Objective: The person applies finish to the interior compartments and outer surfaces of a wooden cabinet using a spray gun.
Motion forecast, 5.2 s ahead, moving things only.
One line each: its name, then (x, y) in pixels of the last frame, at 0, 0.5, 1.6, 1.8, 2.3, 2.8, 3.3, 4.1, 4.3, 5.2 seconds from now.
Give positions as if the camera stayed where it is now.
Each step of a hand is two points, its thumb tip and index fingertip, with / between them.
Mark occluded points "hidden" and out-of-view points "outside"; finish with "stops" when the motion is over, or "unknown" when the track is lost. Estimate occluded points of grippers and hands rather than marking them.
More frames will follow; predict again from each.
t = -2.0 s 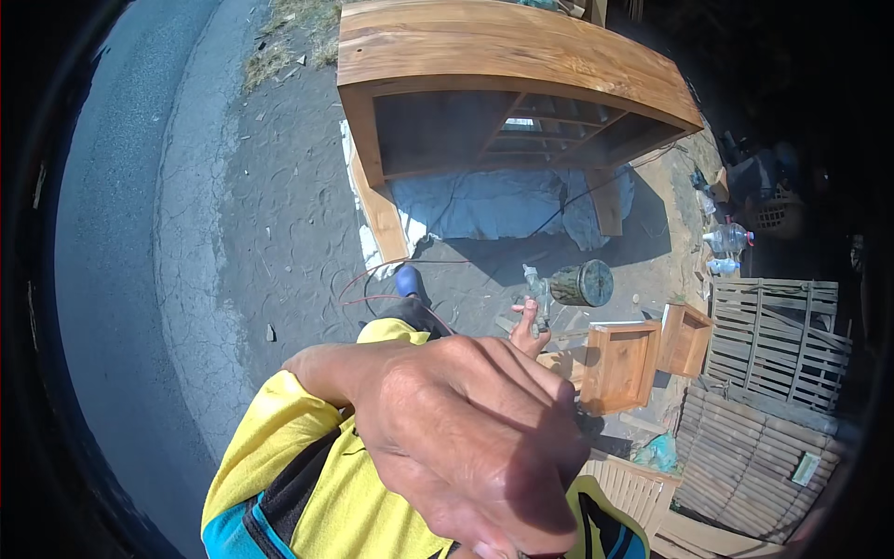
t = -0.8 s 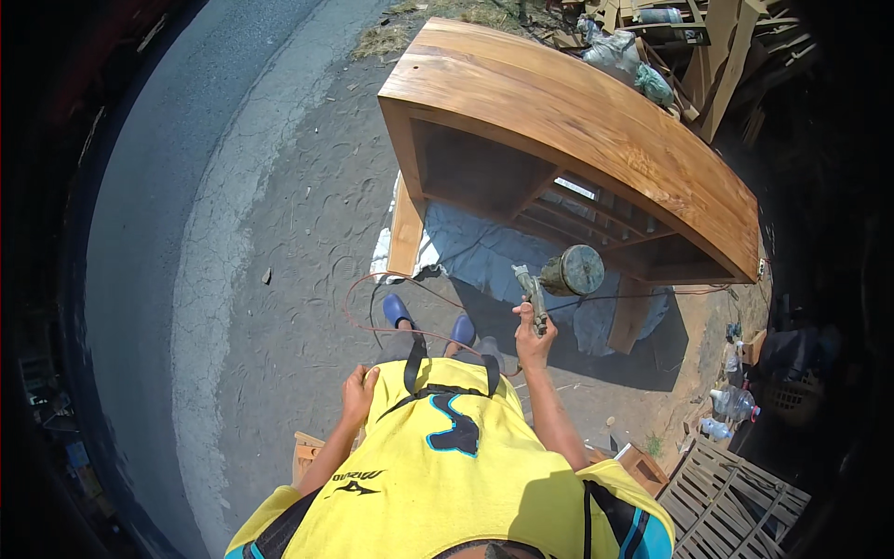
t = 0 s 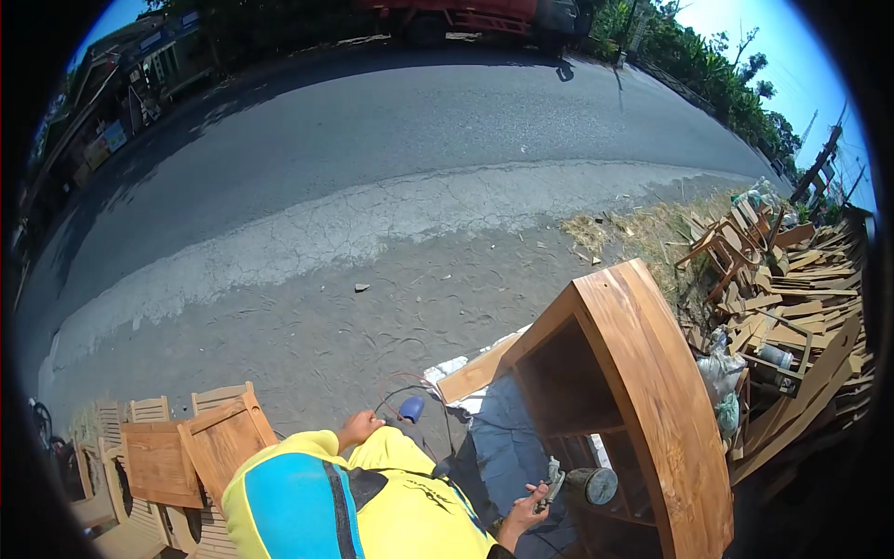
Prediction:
metal spray gun with cup: (577, 485) (607, 380) (564, 390) (579, 405) (556, 414) (552, 405) (575, 369) (567, 374) stops
red air hose: (408, 389) (408, 389) (409, 388) (413, 389) (424, 421) (434, 417) (464, 391) (458, 341) (474, 342) (466, 338)
left hand: (384, 423)/(373, 424) (497, 472)/(500, 464) (354, 390)/(350, 392) (362, 374)/(357, 378) (386, 391)/(379, 388) (410, 362)/(407, 359) (435, 355)/(436, 352) (520, 401)/(525, 403) (517, 399)/(522, 402) (486, 412)/(473, 408)
right hand: (546, 485)/(538, 483) (575, 389)/(566, 386) (549, 384)/(547, 390) (550, 408)/(546, 411) (526, 423)/(523, 430) (528, 403)/(525, 412) (554, 366)/(550, 372) (544, 376)/(539, 378) stops

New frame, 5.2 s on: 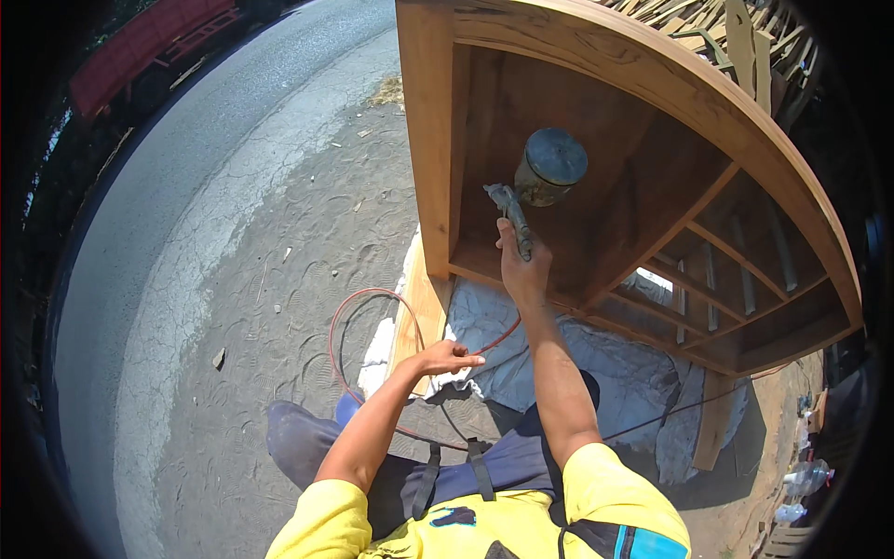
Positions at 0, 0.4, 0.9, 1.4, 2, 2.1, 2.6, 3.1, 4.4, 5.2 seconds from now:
metal spray gun with cup: (532, 189) (582, 126) (578, 106) (582, 106) (566, 100) (560, 107) (529, 176) (537, 167) (521, 172) (542, 149)
red air hose: (363, 292) (423, 295) (420, 292) (421, 299) (427, 298) (428, 303) (437, 346) (440, 348) (435, 343) (445, 341)
left hand: (483, 361)/(460, 371) (350, 359)/(335, 353) (327, 383)/(312, 386) (328, 383)/(310, 386) (338, 381)/(320, 384) (337, 382)/(319, 383) (337, 385)/(321, 386) (339, 387)/(324, 386) stops
right hand: (502, 224)/(501, 229) (550, 140)/(539, 145) (546, 116)/(532, 124) (556, 115)/(538, 130) (534, 115)/(523, 128) (530, 125)/(520, 142) (502, 197)/(506, 221) (512, 191)/(517, 212) (494, 195)/(501, 214) (510, 177)/(518, 190)

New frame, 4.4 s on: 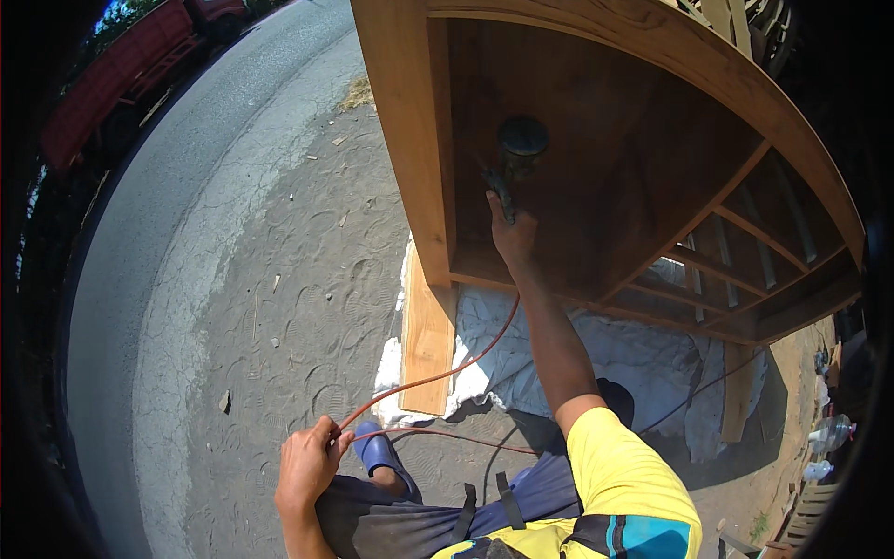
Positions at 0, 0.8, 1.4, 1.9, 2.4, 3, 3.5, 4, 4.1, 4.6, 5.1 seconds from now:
metal spray gun with cup: (514, 165) (537, 137) (563, 114) (543, 154) (541, 175) (559, 114) (539, 184) (582, 107) (599, 84) (573, 102) (524, 200)
red air hose: (447, 373) (457, 369) (445, 338) (455, 369) (459, 379) (454, 334) (450, 367) (433, 314) (433, 294) (430, 306) (441, 377)
left hand: (348, 438)/(332, 437) (355, 434)/(339, 434) (358, 433)/(339, 434) (357, 436)/(339, 436) (356, 439)/(338, 438) (357, 430)/(338, 427) (348, 429)/(331, 427) (343, 398)/(325, 394) (342, 398)/(323, 394) (316, 366)/(304, 365) (336, 356)/(328, 354)
right hand: (488, 194)/(498, 215) (505, 174)/(515, 186) (518, 149)/(527, 153) (516, 181)/(518, 206) (518, 191)/(520, 212) (539, 125)/(530, 147) (516, 194)/(515, 214) (562, 118)/(543, 134) (579, 92)/(555, 106) (550, 116)/(541, 138) (501, 217)/(501, 241)

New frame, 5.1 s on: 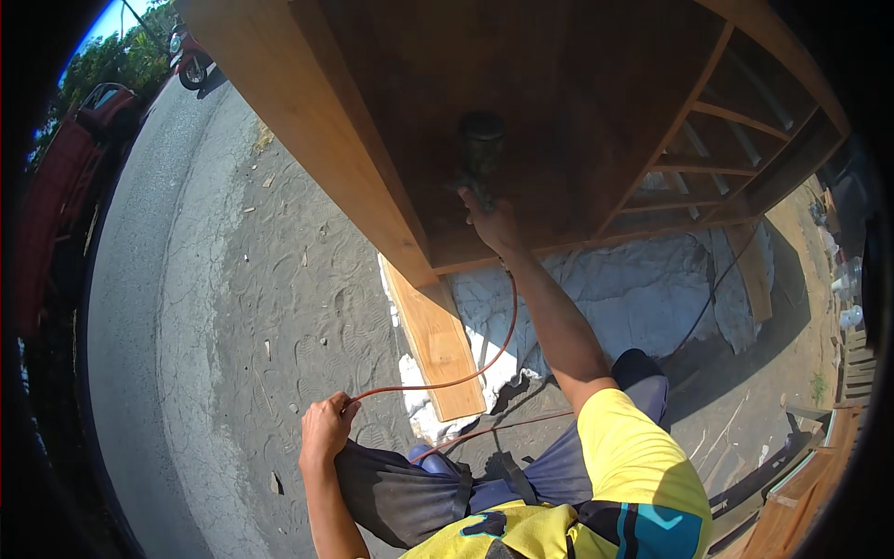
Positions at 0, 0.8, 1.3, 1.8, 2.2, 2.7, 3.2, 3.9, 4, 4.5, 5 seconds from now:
metal spray gun with cup: (478, 164) (462, 114) (466, 159) (475, 119) (471, 173) (484, 125) (479, 174) (473, 87) (471, 86) (448, 93) (441, 89)
red air hose: (468, 379) (480, 368) (494, 390) (484, 371) (495, 398) (491, 378) (496, 398) (478, 362) (484, 357) (509, 366) (485, 362)
left hand: (356, 405)/(347, 406) (392, 461)/(380, 466) (394, 464)/(381, 470) (394, 462)/(380, 465) (393, 468)/(381, 473) (395, 463)/(381, 468) (399, 468)/(384, 470) (403, 462)/(389, 467) (403, 460)/(390, 464) (410, 450)/(397, 457) (408, 460)/(395, 466)
right hand: (461, 191)/(471, 215) (450, 151)/(453, 171) (458, 186)/(459, 188) (464, 155)/(461, 177) (469, 204)/(464, 204) (478, 164)/(473, 185) (478, 199)/(478, 218) (462, 120)/(460, 143) (461, 117)/(461, 144) (457, 138)/(468, 155) (431, 126)/(437, 142)

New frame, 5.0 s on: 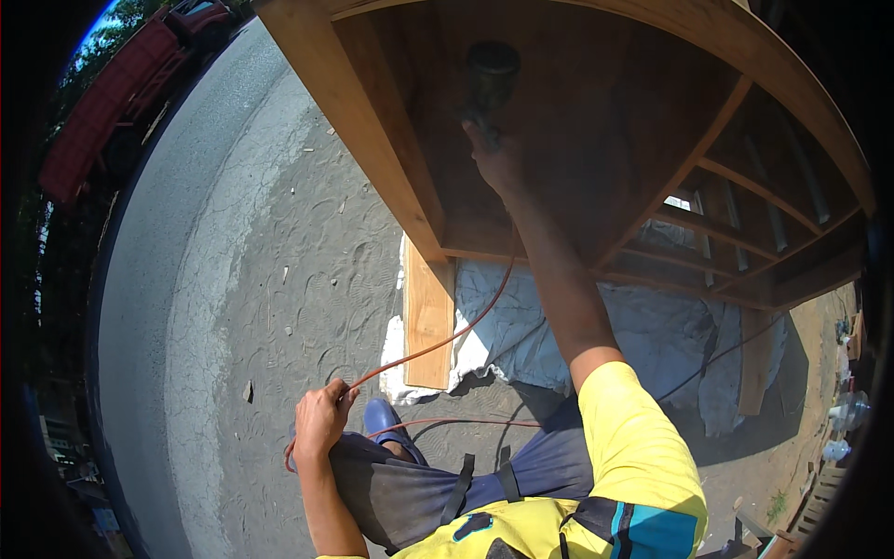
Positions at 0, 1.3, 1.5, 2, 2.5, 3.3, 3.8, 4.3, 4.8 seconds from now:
metal spray gun with cup: (485, 95) (483, 166) (486, 172) (490, 138) (496, 155) (514, 217) (502, 246) (489, 249) (501, 265)
red air hose: (451, 338) (453, 375) (458, 382) (467, 358) (464, 366) (472, 395) (463, 413) (444, 397) (429, 408)
left hand: (355, 393)/(344, 396) (349, 403)/(339, 404) (350, 400)/(339, 401) (352, 400)/(341, 399) (360, 397)/(348, 397) (365, 386)/(354, 388) (362, 389)/(350, 390) (371, 364)/(362, 364) (366, 365)/(358, 365)
right hand: (466, 124)/(472, 140) (467, 193)/(477, 207) (472, 198)/(477, 206) (489, 154)/(485, 180) (484, 180)/(488, 177) (506, 254)/(509, 258) (495, 285)/(503, 290) (472, 291)/(486, 298) (476, 296)/(490, 309)

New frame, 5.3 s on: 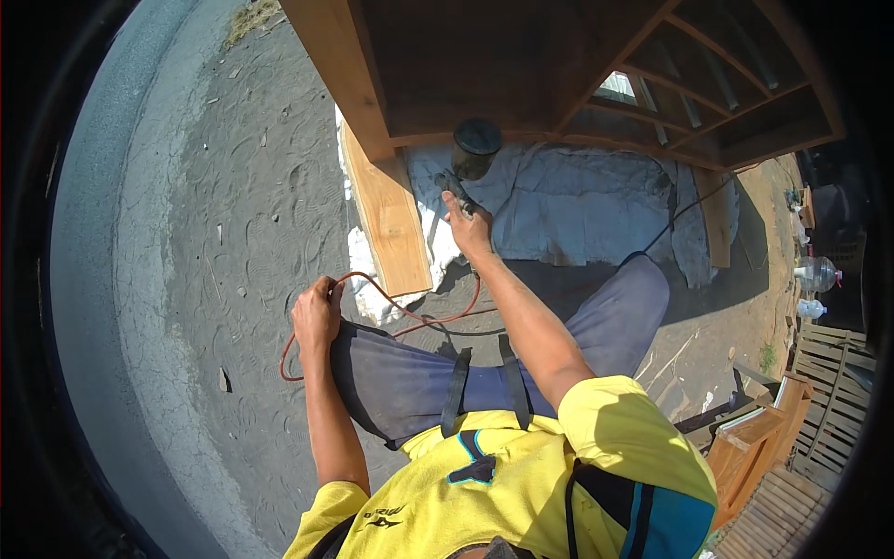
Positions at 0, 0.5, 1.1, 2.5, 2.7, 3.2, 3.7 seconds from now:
metal spray gun with cup: (468, 165) (442, 162) outside outside outside outside outside
red air hose: (422, 320) (403, 315) (422, 229) (393, 188) (398, 192) (433, 229) (404, 197)
left hand: (342, 286)/(334, 288) (317, 317)/(309, 322) (321, 310)/(313, 314) (327, 318)/(320, 323) (326, 315)/(319, 321) (325, 303)/(318, 309) (324, 315)/(316, 323)
right hand: (442, 200)/(447, 208) (424, 197)/(425, 193) (426, 31)/(430, 52) outside outside outside/(447, 25) outside

